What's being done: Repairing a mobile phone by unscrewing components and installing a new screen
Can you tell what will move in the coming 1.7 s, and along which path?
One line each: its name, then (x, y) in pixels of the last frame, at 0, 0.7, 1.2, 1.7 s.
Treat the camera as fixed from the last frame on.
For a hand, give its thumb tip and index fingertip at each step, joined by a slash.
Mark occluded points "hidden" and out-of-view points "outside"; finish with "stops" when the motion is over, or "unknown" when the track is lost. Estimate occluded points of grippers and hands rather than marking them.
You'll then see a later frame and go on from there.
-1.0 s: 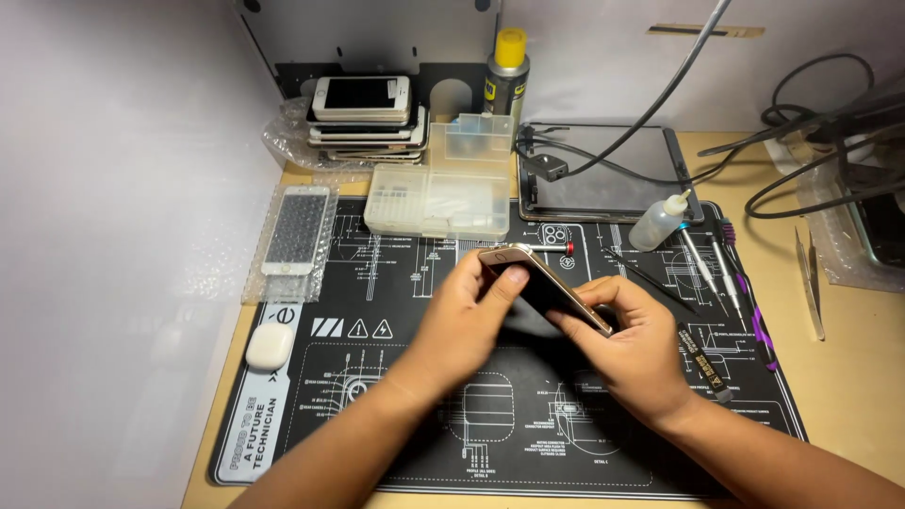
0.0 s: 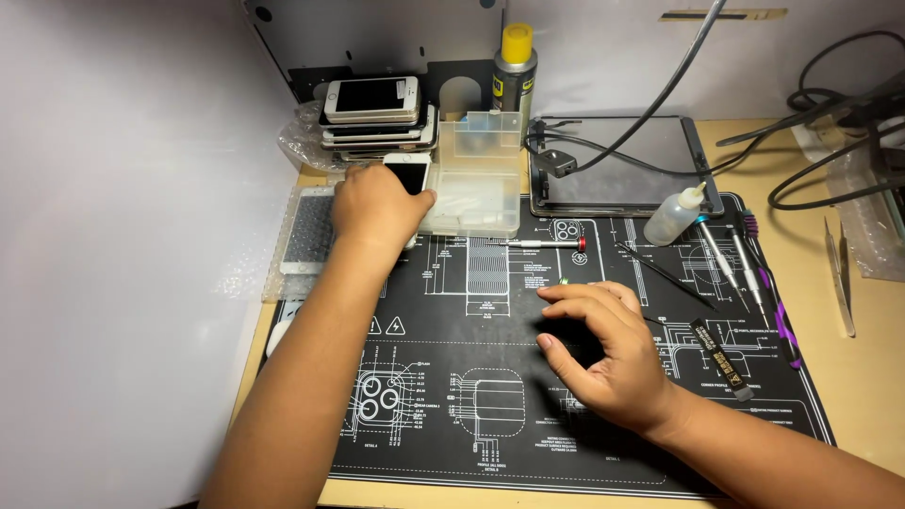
right hand: (545, 341)/(548, 321) (543, 337)/(544, 319) (553, 320)/(556, 295) (587, 297)/(586, 267)

